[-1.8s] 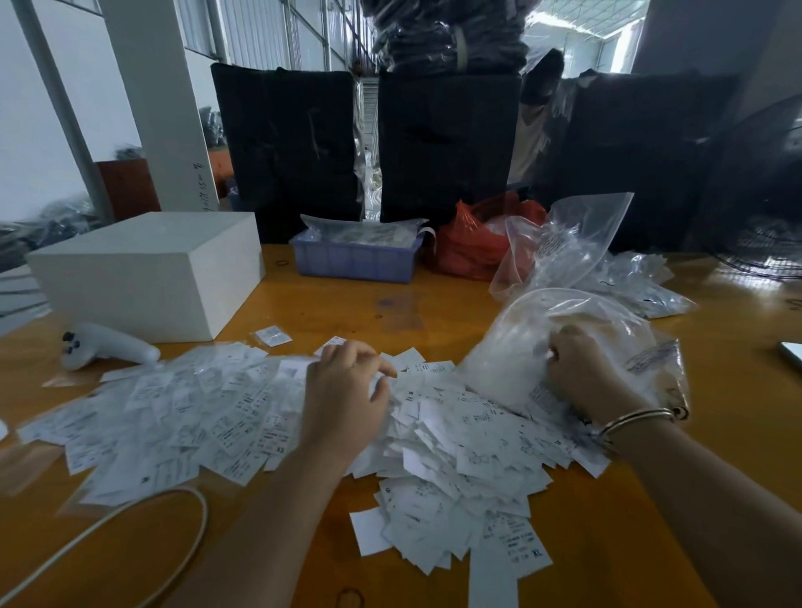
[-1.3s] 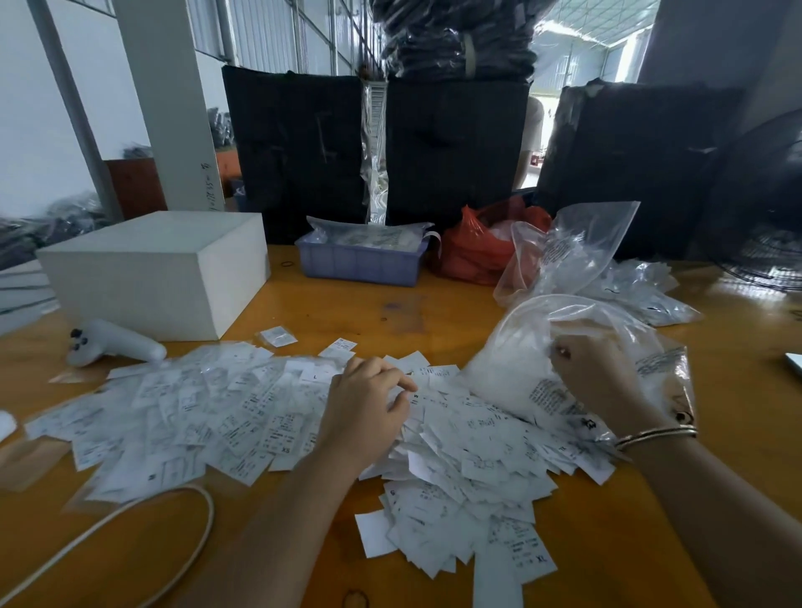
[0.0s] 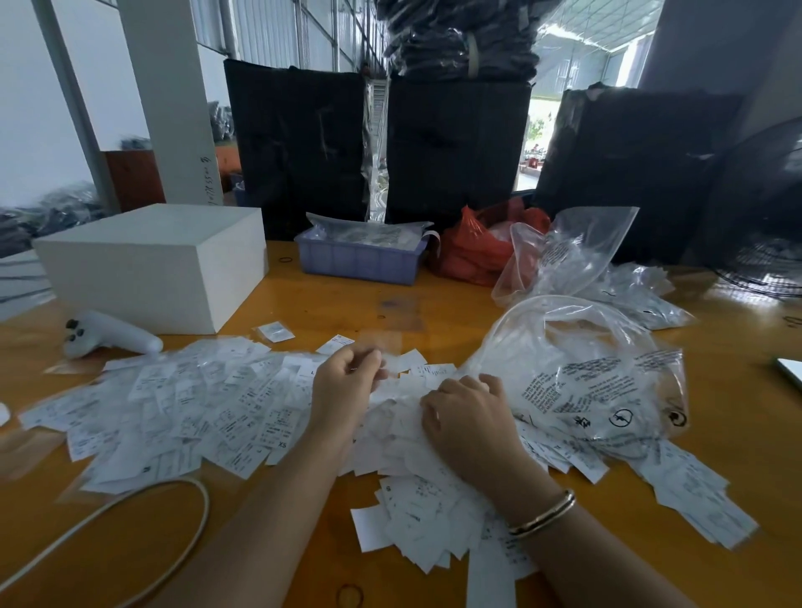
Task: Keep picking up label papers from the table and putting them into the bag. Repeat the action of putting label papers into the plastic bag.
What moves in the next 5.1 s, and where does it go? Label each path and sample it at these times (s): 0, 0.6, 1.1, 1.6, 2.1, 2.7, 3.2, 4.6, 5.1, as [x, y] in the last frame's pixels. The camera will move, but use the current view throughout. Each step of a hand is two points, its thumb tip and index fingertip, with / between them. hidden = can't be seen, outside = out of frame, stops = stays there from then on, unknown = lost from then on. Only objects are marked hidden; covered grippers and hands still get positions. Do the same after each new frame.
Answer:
small clear plastic bag: [377, 350] [393, 356] [402, 364] [426, 382] [423, 387] [416, 386] [322, 372] hidden hidden
white printed label paper: hidden [444, 387] [445, 361] [472, 358] [450, 385] [416, 386] [322, 372] hidden hidden
small clear plastic bag: hidden hidden hidden hidden hidden hidden hidden [474, 353] [416, 372]
left hand: [371, 349]/[380, 346] [391, 351]/[396, 358] [407, 359]/[401, 350] [434, 387]/[431, 370] [437, 384]/[435, 377] [433, 377]/[435, 378] [334, 363]/[332, 342] [430, 371]/[438, 371] [401, 364]/[404, 353]
right hand: [422, 397]/[423, 399] [458, 367]/[453, 367] [448, 381]/[458, 372] [495, 354]/[488, 347] [466, 372]/[456, 360] [435, 398]/[427, 394] [572, 356]/[563, 359] [494, 342]/[492, 313] [436, 389]/[437, 347]

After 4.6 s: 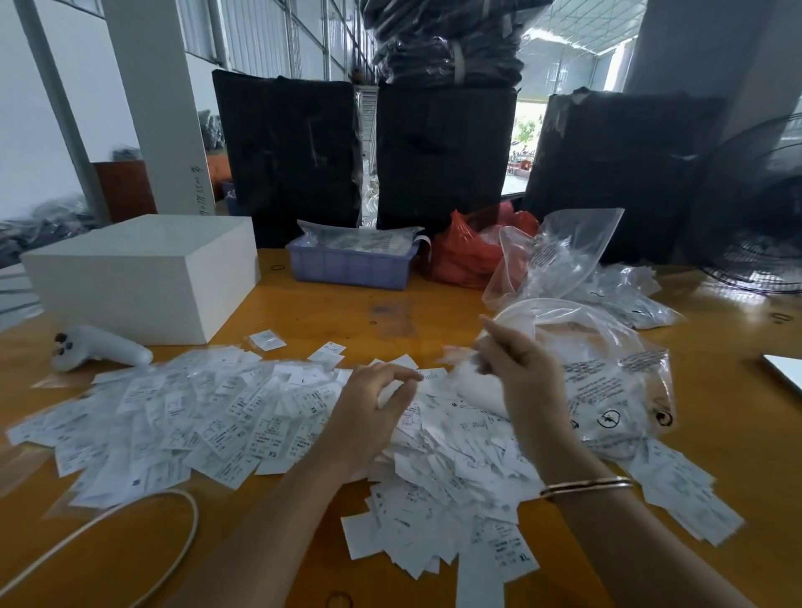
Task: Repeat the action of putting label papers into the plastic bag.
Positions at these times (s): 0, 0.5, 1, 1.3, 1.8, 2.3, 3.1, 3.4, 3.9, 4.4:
small clear plastic bag: [461, 357] [405, 377] [385, 369] [401, 374] [403, 376] [413, 388] stops
white printed label paper: hidden hidden [418, 396] [448, 375] [450, 369] [433, 395] [435, 393] [461, 375] [439, 391] [443, 388]
left hand: [418, 376]/[427, 376] [390, 371]/[393, 359] [383, 359]/[374, 346] [398, 378]/[400, 351] [407, 388]/[408, 354] [416, 392]/[419, 356] stops
right hand: [481, 346]/[479, 317] [425, 394]/[426, 352] [420, 397]/[410, 397] [468, 369]/[459, 368] [456, 374]/[462, 362] [446, 385]/[440, 383] [448, 386]/[444, 386] [467, 372]/[462, 371] [451, 385]/[447, 382] [454, 380]/[450, 380]

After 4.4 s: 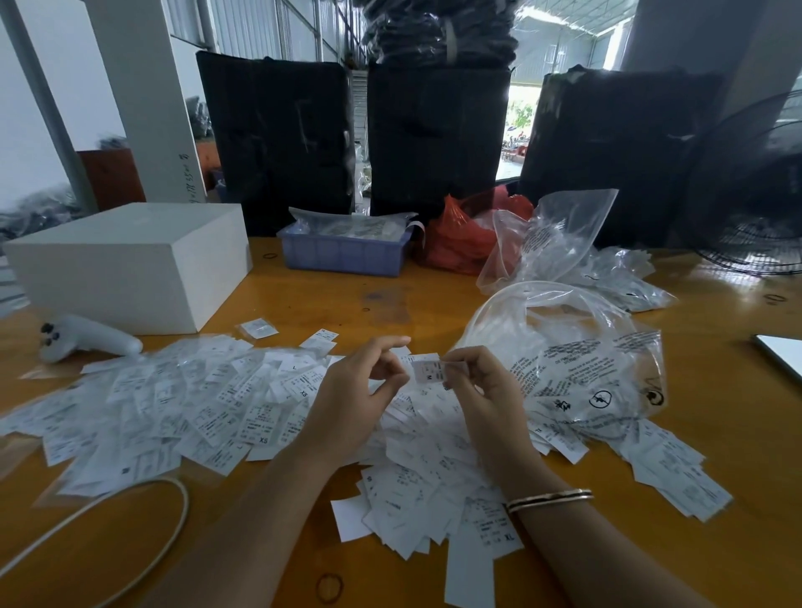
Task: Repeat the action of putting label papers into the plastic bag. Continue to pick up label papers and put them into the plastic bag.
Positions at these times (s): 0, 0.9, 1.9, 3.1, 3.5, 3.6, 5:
left hand: [407, 374]/[410, 336] [403, 360]/[404, 333] [416, 367]/[415, 375] [359, 363]/[363, 345] [428, 399]/[441, 393] [425, 394]/[439, 389] [405, 366]/[414, 362]
right hand: [445, 364]/[440, 364] [442, 366]/[437, 366] [427, 368]/[432, 363] [557, 345]/[562, 367] [555, 359]/[551, 367] [551, 354]/[545, 360] [440, 359]/[427, 362]

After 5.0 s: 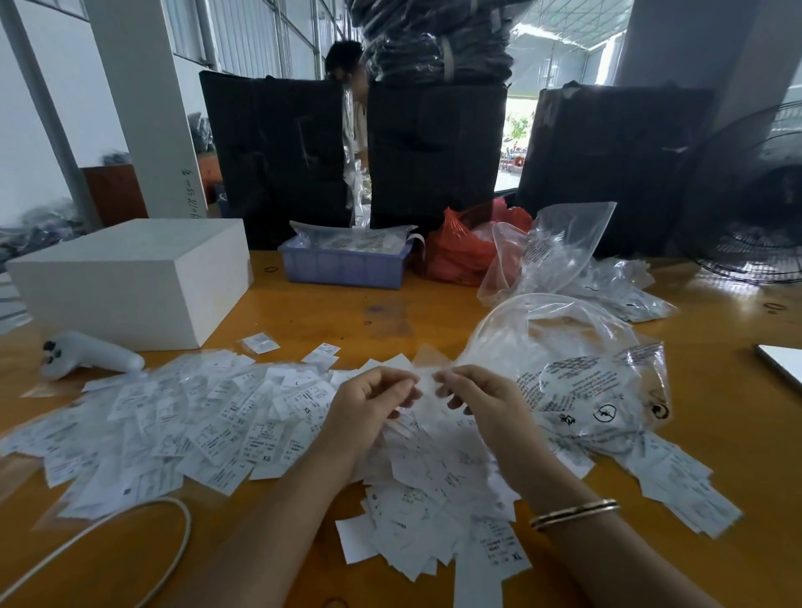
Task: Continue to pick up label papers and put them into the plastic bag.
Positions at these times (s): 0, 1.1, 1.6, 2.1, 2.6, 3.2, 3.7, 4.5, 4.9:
small clear plastic bag: [427, 371] [371, 360] [394, 376] [398, 379] [409, 387] [419, 395] [425, 404] [423, 397] [412, 412]
white printed label paper: hidden [425, 399] [441, 388] [442, 363] [436, 383] [428, 395] [425, 406] [424, 400] [412, 417]
left hand: [408, 381]/[417, 377] [366, 348]/[368, 355] [399, 372]/[392, 374] [406, 374]/[400, 380] [419, 380]/[411, 385] [435, 395]/[425, 399] [433, 391]/[437, 389] [434, 401]/[428, 355] [423, 379]/[414, 351]
right hand: [443, 374]/[430, 378] [436, 391]/[431, 391] [450, 387]/[446, 384] [461, 382]/[445, 378] [457, 383]/[449, 368] [443, 400]/[426, 389] [442, 386]/[429, 370] [441, 389]/[437, 381] [432, 399]/[425, 387]

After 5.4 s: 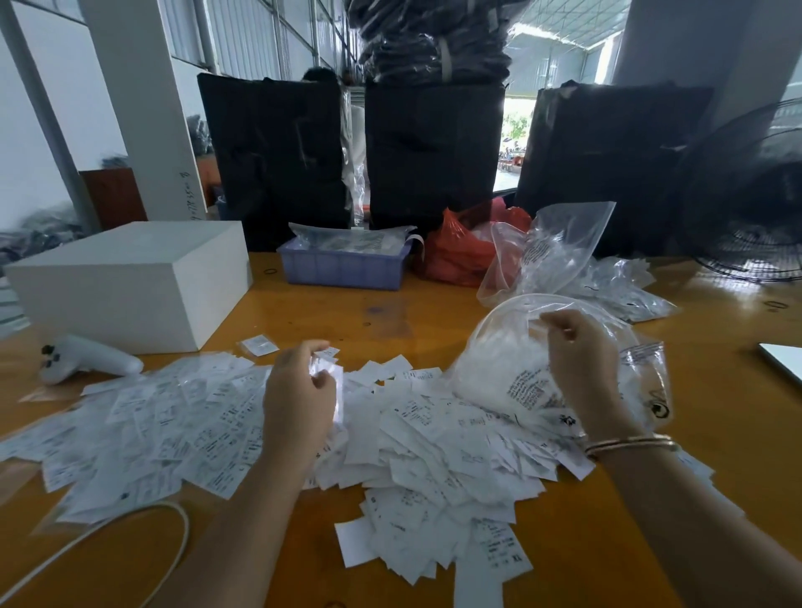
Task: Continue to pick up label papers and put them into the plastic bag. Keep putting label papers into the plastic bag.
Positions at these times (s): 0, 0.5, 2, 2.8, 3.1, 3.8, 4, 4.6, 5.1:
small clear plastic bag: hidden hidden [381, 362] [397, 377] [419, 383] [422, 385] [407, 385] stops
white printed label paper: hidden hidden hidden [458, 391] [421, 416] [432, 414] [476, 362] [451, 378] [459, 373]
left hand: [323, 368]/[324, 339] [346, 378]/[357, 362] [374, 370]/[374, 366] [390, 375]/[389, 344] [399, 378]/[406, 373] [424, 382]/[425, 394] [410, 373]/[412, 384] [410, 370]/[409, 381] [412, 374]/[408, 377]
right hand: [556, 323]/[540, 312] [550, 357]/[545, 373] [414, 419]/[426, 401] [475, 379]/[468, 354] [421, 389]/[411, 395] [431, 388]/[426, 392] [480, 362]/[497, 327] [449, 386]/[448, 365] [462, 379]/[456, 362]

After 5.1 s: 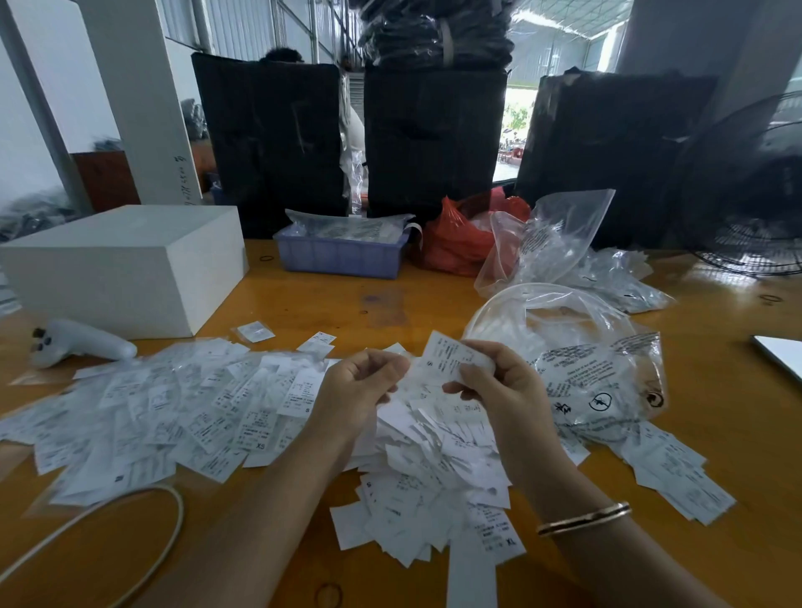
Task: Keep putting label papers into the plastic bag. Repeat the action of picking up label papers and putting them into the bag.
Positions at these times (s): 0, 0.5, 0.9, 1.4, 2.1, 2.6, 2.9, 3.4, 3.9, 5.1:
small clear plastic bag: [403, 374] [404, 375] [404, 375] [414, 378] [425, 386] [429, 381] [422, 392] [383, 372] hidden hidden
white printed label paper: [456, 360] [444, 371] [440, 375] [440, 389] [442, 397] [432, 381] [422, 394] [383, 375] hidden hidden
left hand: [409, 360]/[405, 364] [408, 359]/[405, 361] [407, 356]/[404, 360] [411, 365]/[411, 367] [425, 377]/[427, 377] [434, 394]/[428, 377] [432, 387]/[425, 373] [389, 352]/[389, 347] [291, 366]/[292, 339] [437, 367]/[421, 376]
right hand: [459, 365]/[454, 348] [448, 372]/[442, 359] [442, 378]/[436, 365] [436, 378]/[430, 380] [426, 382]/[424, 389] [449, 372]/[447, 360] [435, 379]/[435, 368] [432, 375]/[421, 354] [555, 350]/[553, 352] [450, 360]/[446, 360]

